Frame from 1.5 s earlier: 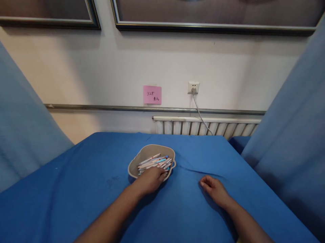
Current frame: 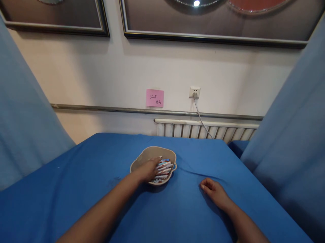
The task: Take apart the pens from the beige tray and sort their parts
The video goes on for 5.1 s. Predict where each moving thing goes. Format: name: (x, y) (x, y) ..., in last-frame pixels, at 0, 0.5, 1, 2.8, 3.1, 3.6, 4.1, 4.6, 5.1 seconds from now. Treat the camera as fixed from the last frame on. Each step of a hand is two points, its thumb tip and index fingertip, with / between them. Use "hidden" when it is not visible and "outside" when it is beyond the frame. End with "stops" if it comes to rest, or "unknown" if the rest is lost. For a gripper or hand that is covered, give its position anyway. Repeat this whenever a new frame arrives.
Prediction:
left hand: (162, 172)/(165, 162) (168, 172)/(171, 172) (189, 226)/(182, 226) unknown
right hand: (201, 185)/(202, 189) (201, 185)/(201, 189) (201, 186)/(201, 189) (235, 156)/(271, 136) (214, 146)/(224, 127) (210, 148)/(220, 128) (208, 149)/(215, 128) (207, 149)/(212, 129) (215, 150)/(242, 132)

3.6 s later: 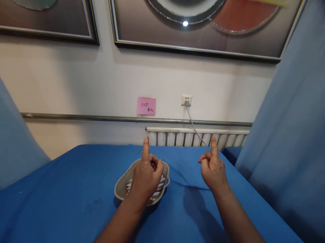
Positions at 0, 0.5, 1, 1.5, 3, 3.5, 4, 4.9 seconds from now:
beige plastic tray: (142, 182) (142, 182) (142, 182) (142, 182) (142, 182) (142, 182) (155, 182) (170, 171)
left hand: (159, 161)/(143, 137) (161, 161)/(146, 137) (161, 162)/(148, 138) (161, 161)/(131, 142) unknown
right hand: (206, 159)/(214, 137) (204, 160)/(210, 138) (203, 161)/(207, 138) (212, 163)/(238, 143) (228, 169)/(232, 149) (199, 167)/(197, 152) (172, 181)/(175, 168) (180, 172)/(180, 173)

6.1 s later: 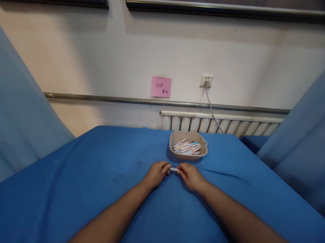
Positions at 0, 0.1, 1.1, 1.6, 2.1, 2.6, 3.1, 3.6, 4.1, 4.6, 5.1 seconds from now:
left hand: (171, 166)/(171, 173) (172, 168)/(172, 168) (172, 171)/(171, 163) (168, 163)/(170, 166) (169, 168)/(169, 169) (161, 167)/(164, 166) (161, 168)/(163, 162) (160, 164)/(160, 163) (169, 170)/(170, 163) (168, 167)/(171, 164) (168, 166)/(170, 167)
right hand: (178, 171)/(177, 172) (178, 171)/(177, 171) (179, 172)/(179, 173) (179, 172)/(179, 172) (180, 170)/(179, 167) (181, 169)/(181, 171) (183, 169)/(182, 165) (187, 171)/(182, 162) (191, 172)/(193, 172) (185, 168)/(184, 167) (185, 168)/(185, 168)

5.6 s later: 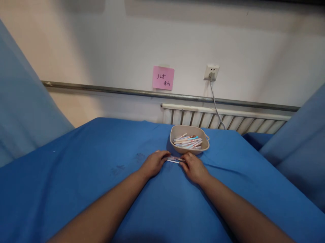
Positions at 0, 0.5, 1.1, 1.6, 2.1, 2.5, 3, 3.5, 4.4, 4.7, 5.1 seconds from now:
white and pink pen: hidden hidden hidden (184, 142) (188, 130) (173, 165) (172, 165) (172, 168) (175, 168) (174, 167) (175, 164)
left hand: (168, 158)/(172, 157) (164, 156)/(169, 155) (167, 161)/(170, 159) (170, 164)/(174, 160) (170, 162)/(175, 156) (168, 166)/(172, 157) (164, 162)/(162, 163) (168, 167)/(166, 167) stops
right hand: (181, 163)/(180, 160) (188, 153)/(185, 152) (190, 148)/(187, 143) (191, 147)/(188, 145) (193, 134)/(192, 134) (175, 168)/(174, 171) (181, 165)/(182, 169) (179, 167)/(180, 167) (181, 165)/(182, 165) (182, 164)/(182, 165) (188, 161)/(187, 162)

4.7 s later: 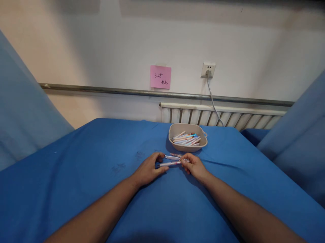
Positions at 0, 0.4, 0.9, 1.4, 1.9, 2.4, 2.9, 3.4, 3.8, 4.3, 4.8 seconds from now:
white and pink pen: hidden hidden hidden hidden hidden hidden hidden hidden (185, 137) (192, 130) (177, 160)
left hand: (166, 164)/(167, 161) (166, 165)/(167, 163) (163, 163)/(164, 163) (161, 161)/(162, 162) (166, 164)/(166, 164) (167, 164)/(167, 164) (166, 164)/(167, 163) (164, 160)/(167, 158) (162, 159)/(165, 159) (161, 159)/(164, 158) (165, 167)/(169, 157)
right hand: (180, 160)/(181, 162) (186, 157)/(186, 159) (188, 158)/(186, 160) (184, 164)/(186, 169) (187, 164)/(189, 163) (181, 165)/(181, 162) (182, 163)/(181, 161) (194, 142)/(191, 139) (191, 146)/(190, 141) (199, 134)/(200, 134) (179, 168)/(180, 174)

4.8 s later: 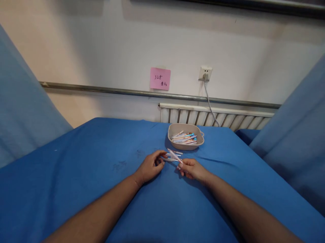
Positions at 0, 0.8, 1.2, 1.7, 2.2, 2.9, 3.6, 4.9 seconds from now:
white and pink pen: (176, 157) (174, 167) (174, 167) (173, 167) (172, 167) (175, 165) (176, 167) (180, 168)
left hand: (164, 163)/(168, 154) (171, 169)/(170, 166) (171, 168)/(171, 168) (170, 166)/(170, 166) (170, 170)/(169, 167) (170, 169)/(174, 159) (173, 167)/(174, 166) (171, 166)/(167, 167)
right hand: (178, 164)/(179, 169) (181, 170)/(180, 173) (180, 170)/(179, 173) (179, 170)/(179, 173) (179, 170)/(179, 173) (182, 168)/(182, 170) (188, 163)/(189, 164) (189, 176)/(190, 174)

